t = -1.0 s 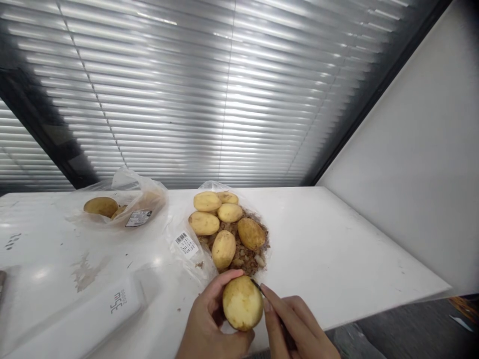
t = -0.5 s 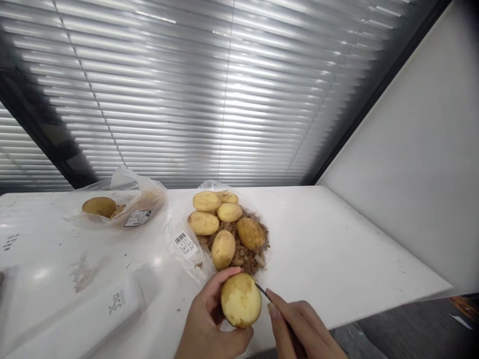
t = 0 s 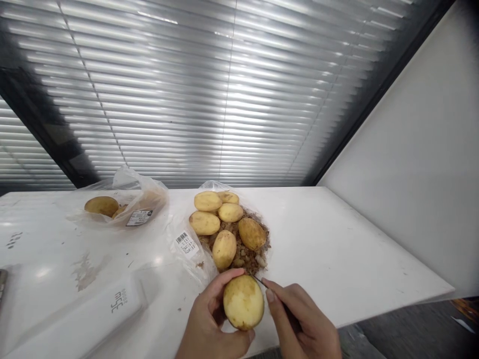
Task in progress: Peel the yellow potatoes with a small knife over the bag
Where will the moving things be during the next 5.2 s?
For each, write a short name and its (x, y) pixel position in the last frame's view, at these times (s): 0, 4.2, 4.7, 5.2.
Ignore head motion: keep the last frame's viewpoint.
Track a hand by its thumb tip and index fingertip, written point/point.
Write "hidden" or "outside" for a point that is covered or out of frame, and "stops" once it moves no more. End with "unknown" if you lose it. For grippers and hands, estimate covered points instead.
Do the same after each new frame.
small black knife: (263, 283) hidden hidden (261, 294)

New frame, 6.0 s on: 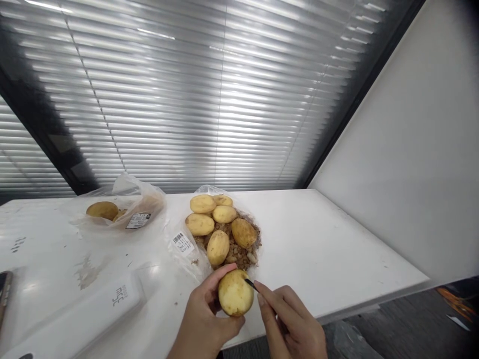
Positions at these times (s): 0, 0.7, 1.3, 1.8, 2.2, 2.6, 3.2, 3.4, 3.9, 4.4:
small black knife: (253, 285) (256, 288) (254, 285) (248, 276) (252, 271) (256, 279) (250, 273) (257, 267) (253, 272) (253, 274)
right hand: (263, 303)/(249, 285) (265, 305)/(253, 287) (264, 297)/(249, 284) (259, 290)/(243, 281) (259, 278)/(243, 270) (263, 282)/(249, 278) (256, 279)/(242, 273) (263, 275)/(250, 267) (257, 274)/(245, 272) (260, 277)/(247, 272)

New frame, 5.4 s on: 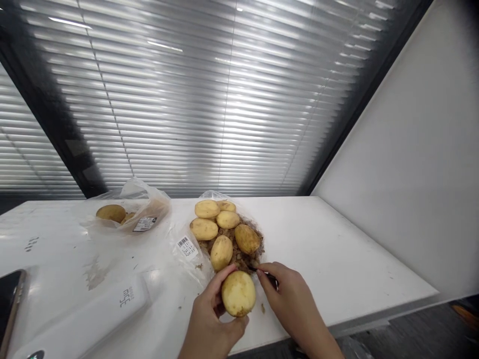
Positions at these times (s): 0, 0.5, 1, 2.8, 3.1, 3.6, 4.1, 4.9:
partly peeled yellow potato: (238, 293) (240, 294) (239, 295) (242, 299) (243, 301) (244, 305) stops
small black knife: (263, 272) (270, 265) (275, 263) (266, 298) (267, 295) (266, 296) (262, 294) (258, 292)
left hand: (246, 318)/(238, 267) (245, 319)/(238, 269) (246, 321)/(239, 270) (243, 321)/(243, 273) (239, 325)/(245, 276) (241, 331)/(247, 279) (242, 332)/(248, 277) (247, 337)/(248, 274)
right hand: (262, 270)/(253, 272) (267, 264)/(257, 261) (274, 261)/(268, 262) (267, 299)/(259, 297) (266, 291)/(264, 299) (264, 294)/(270, 305) (261, 294)/(270, 305) (256, 289)/(270, 297)

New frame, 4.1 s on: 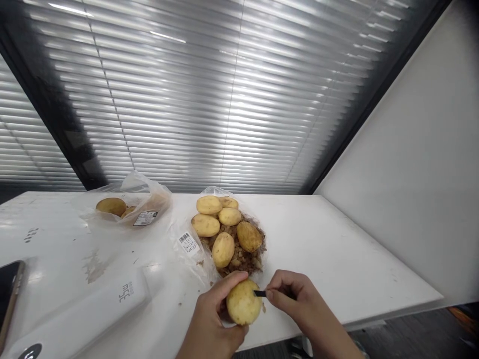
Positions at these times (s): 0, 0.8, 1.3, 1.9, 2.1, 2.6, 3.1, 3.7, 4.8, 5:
partly peeled yellow potato: (244, 302) (245, 304) (241, 294) (244, 298) (245, 299) (244, 299) (243, 297) stops
small black knife: (263, 293) (260, 291) (255, 286) (262, 292) (263, 294) (260, 295) (258, 294) (254, 292) (250, 295) (252, 297)
left hand: (242, 330)/(249, 275) (248, 336)/(249, 272) (246, 321)/(242, 266) (246, 325)/(244, 268) (245, 328)/(245, 269) (246, 328)/(245, 270) (247, 325)/(243, 268) (246, 316)/(239, 266) (240, 304)/(234, 270) (242, 309)/(236, 270)
right hand: (263, 293)/(271, 304) (258, 288)/(271, 296) (255, 284)/(271, 300) (263, 288)/(277, 303) (264, 290)/(277, 305) (260, 292)/(278, 307) (258, 291)/(274, 309) (257, 288)/(268, 311) (252, 296)/(261, 323) (252, 295)/(267, 316)

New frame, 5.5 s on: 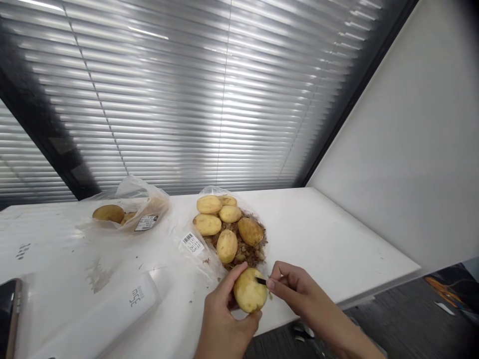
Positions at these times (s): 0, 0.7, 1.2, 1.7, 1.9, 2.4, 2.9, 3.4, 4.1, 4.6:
left hand: (256, 312)/(248, 265) (256, 314)/(247, 266) (256, 312)/(246, 265) (255, 311)/(247, 265) (255, 312)/(247, 264) (254, 305)/(244, 262) (253, 303)/(244, 263) (255, 299)/(243, 261) (254, 302)/(244, 262) (252, 309)/(247, 262)
right hand: (261, 282)/(276, 293) (262, 279)/(275, 291) (262, 274)/(277, 288) (263, 277)/(278, 292) (262, 277)/(277, 293) (259, 279)/(275, 296) (257, 274)/(269, 293) (257, 276)/(267, 298) (255, 274)/(270, 293) (258, 276)/(272, 282)

